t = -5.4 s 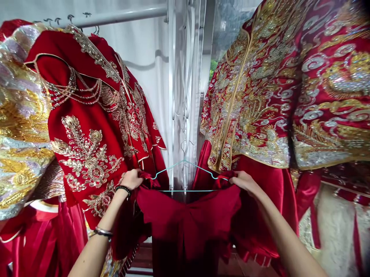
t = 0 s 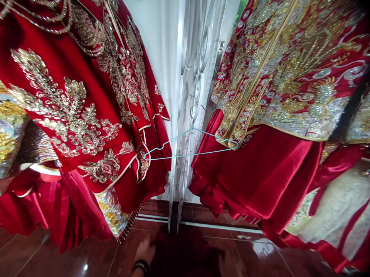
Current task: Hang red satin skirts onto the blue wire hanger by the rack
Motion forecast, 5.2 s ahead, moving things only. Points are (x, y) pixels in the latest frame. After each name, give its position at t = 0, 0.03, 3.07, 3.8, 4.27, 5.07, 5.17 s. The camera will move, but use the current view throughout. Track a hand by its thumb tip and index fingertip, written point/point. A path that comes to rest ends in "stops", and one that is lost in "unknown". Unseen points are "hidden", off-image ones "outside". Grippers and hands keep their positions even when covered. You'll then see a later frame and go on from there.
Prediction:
dark red satin dress with straps: (185, 258) (185, 256) (191, 258) (194, 239) (187, 227) (180, 214) (181, 214)
left hand: (149, 239)/(153, 229) (149, 239)/(153, 229) (160, 197)/(164, 197) (154, 178)/(160, 168) (148, 167)/(146, 158) (158, 154)/(156, 152) (159, 154)/(157, 153)

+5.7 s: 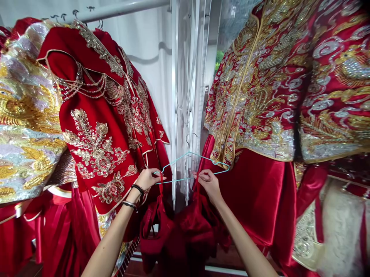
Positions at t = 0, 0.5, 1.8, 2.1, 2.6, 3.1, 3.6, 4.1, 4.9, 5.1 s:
dark red satin dress with straps: (179, 237) (186, 241) (192, 239) (195, 241) (196, 244) (195, 243) (193, 240) (188, 245) (183, 250) (183, 246)
left hand: (163, 177)/(161, 175) (170, 175)/(165, 169) (201, 175)/(212, 155) (198, 178)/(208, 161) (197, 180)/(209, 162) (198, 183)/(210, 164) (199, 181)/(212, 163) (198, 182)/(212, 163) (163, 225)/(160, 224) (167, 238)/(161, 242)
right hand: (196, 177)/(202, 176) (207, 181)/(213, 179) (223, 185)/(230, 184) (237, 183)/(244, 181) (248, 181)/(260, 178) (232, 177)/(244, 165) (222, 172)/(227, 155) (221, 176)/(211, 167) (185, 196)/(182, 193) (168, 224)/(167, 219)

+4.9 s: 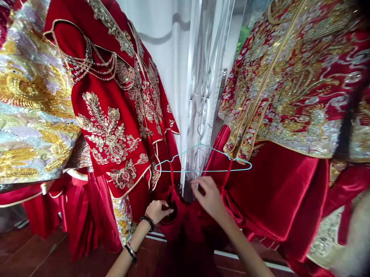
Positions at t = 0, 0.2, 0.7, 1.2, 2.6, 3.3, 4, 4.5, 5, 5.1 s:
dark red satin dress with straps: (191, 235) (192, 232) (192, 233) (191, 228) (194, 220) (197, 220) (198, 222) (199, 226) (200, 221) (200, 222)
left hand: (172, 211)/(169, 210) (176, 223)/(170, 226) (165, 198)/(165, 199) (160, 178)/(160, 178) (150, 162)/(145, 157) (168, 160)/(165, 152) (188, 156)/(184, 144) (218, 169)/(233, 154) (213, 169)/(231, 160) (213, 170)/(231, 161)
right hand: (197, 186)/(193, 183) (178, 211)/(176, 206) (226, 194)/(222, 195) (229, 216)/(231, 218) (246, 181)/(242, 176) (244, 181)/(237, 177) (239, 183)/(233, 178) (236, 181)/(230, 177) (262, 183)/(257, 180) (264, 182)/(259, 178)

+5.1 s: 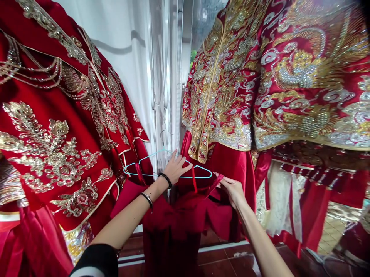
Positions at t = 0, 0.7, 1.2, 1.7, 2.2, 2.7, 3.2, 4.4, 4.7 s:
dark red satin dress with straps: (172, 229) (169, 229) (167, 228) (165, 225) (166, 228) (164, 227) (159, 226) (167, 223) (167, 223)
left hand: (180, 174)/(193, 164) (183, 174)/(191, 159) (184, 172)/(191, 157) (134, 191)/(137, 183) (123, 202)/(123, 198) (110, 193)/(110, 191) (121, 176)/(119, 176) (143, 166)/(141, 165) (141, 167)/(142, 164)
right hand: (218, 177)/(215, 174) (195, 169)/(191, 162) (190, 166)/(187, 162) (189, 161)/(187, 161) (188, 160)/(186, 160) (186, 160)/(184, 160) (182, 162)/(181, 162) (206, 164)/(206, 162) (202, 175)/(206, 174)

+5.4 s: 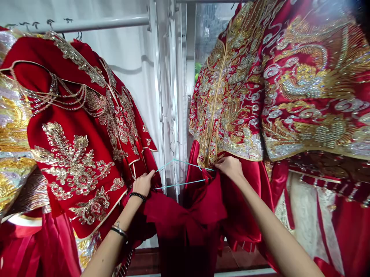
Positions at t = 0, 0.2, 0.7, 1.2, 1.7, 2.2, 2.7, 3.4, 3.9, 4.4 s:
dark red satin dress with straps: (186, 231) (186, 232) (182, 233) (177, 240) (176, 248) (172, 263) (173, 276) outside (177, 273) (174, 255)
left hand: (152, 176)/(154, 174) (153, 176)/(155, 174) (153, 176)/(154, 174) (152, 180)/(148, 169) (153, 178)/(148, 175) (146, 181)/(148, 174) (149, 183)/(146, 177) stops
right hand: (217, 165)/(216, 165) (211, 163)/(211, 163) (199, 163)/(196, 163) (194, 178)/(194, 165) (192, 178)/(194, 167) (193, 179)/(196, 168) (193, 180)/(197, 169) stops

